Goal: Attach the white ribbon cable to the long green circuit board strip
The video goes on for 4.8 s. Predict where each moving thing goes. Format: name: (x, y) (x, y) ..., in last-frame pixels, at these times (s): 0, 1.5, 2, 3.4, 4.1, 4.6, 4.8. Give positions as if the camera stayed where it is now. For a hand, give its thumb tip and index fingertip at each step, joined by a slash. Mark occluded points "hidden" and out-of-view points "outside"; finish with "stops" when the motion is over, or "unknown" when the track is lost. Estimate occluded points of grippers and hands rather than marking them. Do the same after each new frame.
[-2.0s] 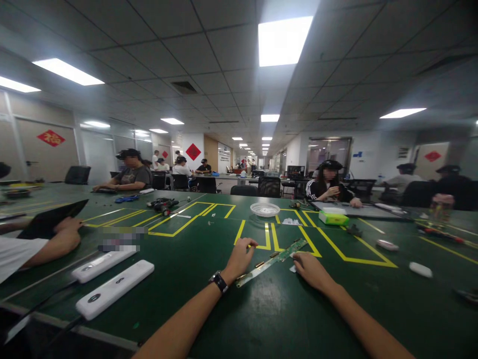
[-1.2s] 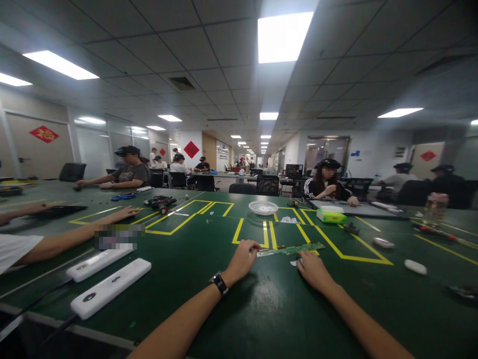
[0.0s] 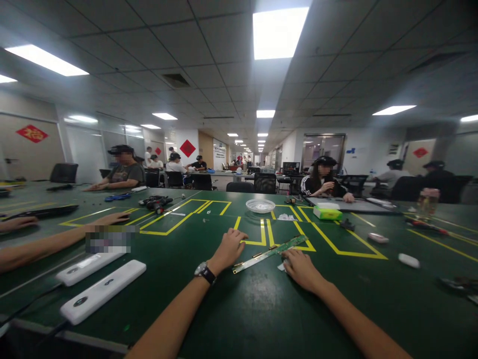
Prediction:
long green circuit board strip: (273, 252) (263, 272) (261, 272) (259, 282) stops
white ribbon cable with blue tip: (284, 268) (300, 291) (298, 288) (290, 301) stops
left hand: (245, 242)/(249, 240) (268, 274)/(274, 261) (265, 272)/(268, 248) (267, 254)/(271, 254) stops
right hand: (286, 263)/(282, 256) (286, 263)/(288, 261) (281, 260)/(281, 252) (271, 261)/(273, 266) stops

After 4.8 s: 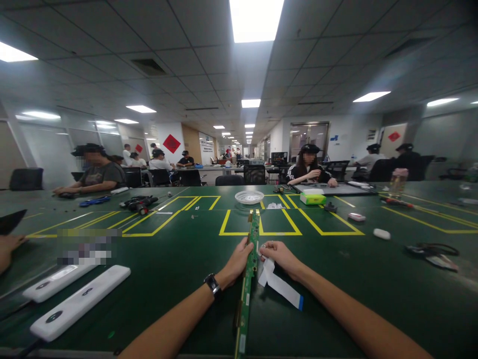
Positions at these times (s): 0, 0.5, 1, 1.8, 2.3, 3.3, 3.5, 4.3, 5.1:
long green circuit board strip: (250, 267) (250, 269) (251, 267) (251, 264) (261, 255) (269, 242) (268, 242) (254, 248) (257, 245)
white ribbon cable with blue tip: (279, 284) (282, 279) (286, 281) (283, 280) (290, 264) (298, 258) (295, 258) (280, 263) (282, 257)
left hand: (255, 242)/(258, 241) (257, 244)/(260, 242) (261, 251)/(265, 244) (255, 243)/(263, 250) (237, 229)/(245, 233) (246, 237)/(252, 238) (247, 237)/(252, 238) (251, 243)/(254, 241) (248, 243)/(253, 241)
right hand: (258, 249)/(262, 254) (258, 250)/(261, 254) (259, 254)/(264, 257) (260, 248)/(261, 254) (277, 237)/(279, 244) (288, 239)/(286, 238) (287, 242)/(286, 245) (273, 250)/(269, 247) (277, 247)/(273, 243)

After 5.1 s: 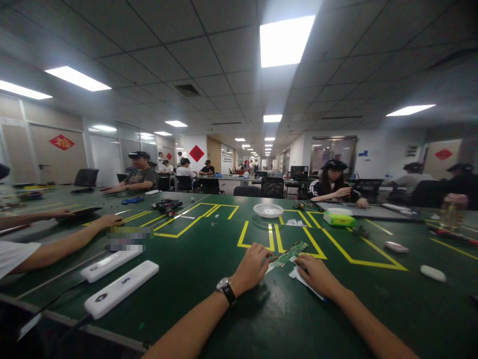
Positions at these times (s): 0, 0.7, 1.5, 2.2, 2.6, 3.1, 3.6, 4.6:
long green circuit board strip: (276, 263) (278, 262) (278, 262) (270, 268) (278, 264) (264, 277) (265, 271) (278, 259)
white ribbon cable with blue tip: (303, 281) (303, 278) (301, 275) (294, 279) (302, 274) (289, 282) (290, 281) (298, 275)
right hand: (299, 269)/(294, 264) (301, 268)/(297, 263) (302, 267)/(296, 263) (295, 271)/(287, 267) (302, 266)/(296, 262) (290, 274)/(279, 270) (291, 272)/(282, 267) (301, 268)/(296, 266)

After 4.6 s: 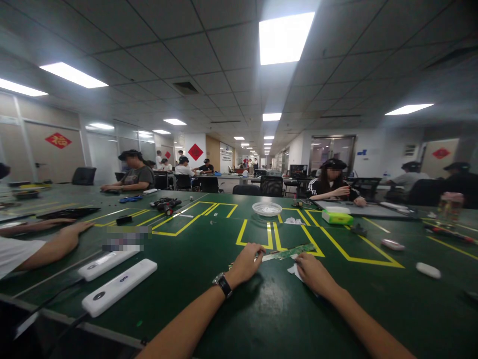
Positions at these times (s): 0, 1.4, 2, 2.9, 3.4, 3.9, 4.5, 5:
long green circuit board strip: (276, 256) (266, 276) (266, 280) (263, 284) (260, 286) (261, 286) (262, 289) (259, 286)
white ribbon cable with blue tip: (296, 272) (300, 281) (296, 284) (288, 308) (291, 317) (296, 313) (299, 316) (296, 311)
left hand: (261, 255)/(266, 255) (271, 263)/(271, 254) (272, 280)/(280, 257) (268, 249)/(268, 256) (269, 251)/(267, 255) (270, 253)/(271, 255) (274, 259)/(274, 254) (270, 254)/(276, 255)
right hand: (299, 266)/(294, 263) (296, 266)/(296, 264) (292, 268)/(288, 261) (275, 268)/(275, 272) (274, 271)/(278, 282) (275, 271)/(280, 282) (274, 276)/(282, 287) (274, 271)/(278, 282)

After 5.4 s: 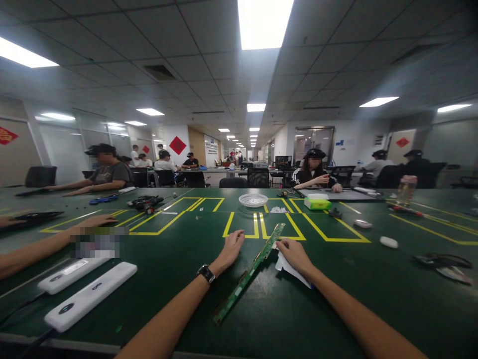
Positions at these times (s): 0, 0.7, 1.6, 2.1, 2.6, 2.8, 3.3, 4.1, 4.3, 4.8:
long green circuit board strip: (257, 263) (274, 243) (251, 247) (263, 240) (258, 243) (252, 244) (251, 244) (250, 268) (251, 268) (251, 274)
white ribbon cable with blue tip: (291, 270) (297, 263) (276, 271) (282, 263) (281, 262) (276, 264) (279, 262) (278, 264) (285, 272) (286, 275)
left hand: (244, 235)/(245, 233) (246, 236)/(248, 231) (256, 249)/(260, 242) (257, 252)/(262, 244) (255, 249)/(260, 243) (253, 248)/(258, 244) (252, 253)/(255, 243) (256, 256)/(257, 247) (258, 261)/(262, 253) (259, 268)/(262, 243)
right hand: (276, 242)/(280, 251) (292, 245)/(289, 246) (270, 259)/(267, 250) (277, 253)/(276, 247) (277, 253)/(275, 244) (273, 257)/(269, 249) (275, 254)/(271, 247) (276, 254)/(274, 252) stops

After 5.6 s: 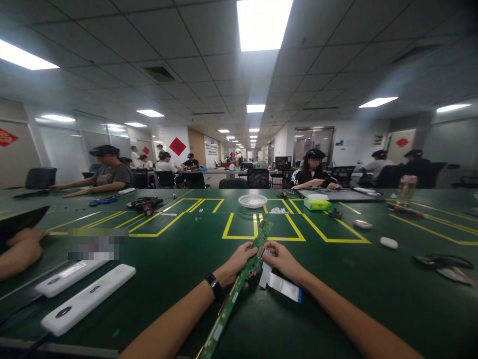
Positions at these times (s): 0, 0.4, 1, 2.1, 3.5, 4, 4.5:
long green circuit board strip: (246, 271) (242, 274) (243, 273) (245, 270) (260, 251) (255, 255) (252, 260)
white ribbon cable with blue tip: (279, 284) (267, 295) (274, 296) (278, 290) (280, 257) (275, 261) (272, 264)
left hand: (259, 249)/(260, 248) (256, 245)/(256, 246) (255, 247)/(257, 245) (255, 245)/(258, 257) (245, 238)/(248, 239) (247, 240)/(250, 244) (248, 241)/(251, 246)
right hand: (262, 255)/(264, 251) (261, 257)/(261, 263) (260, 258)/(261, 266) (262, 256)/(266, 265) (280, 251)/(278, 247) (275, 254)/(272, 248) (272, 258)/(268, 251)

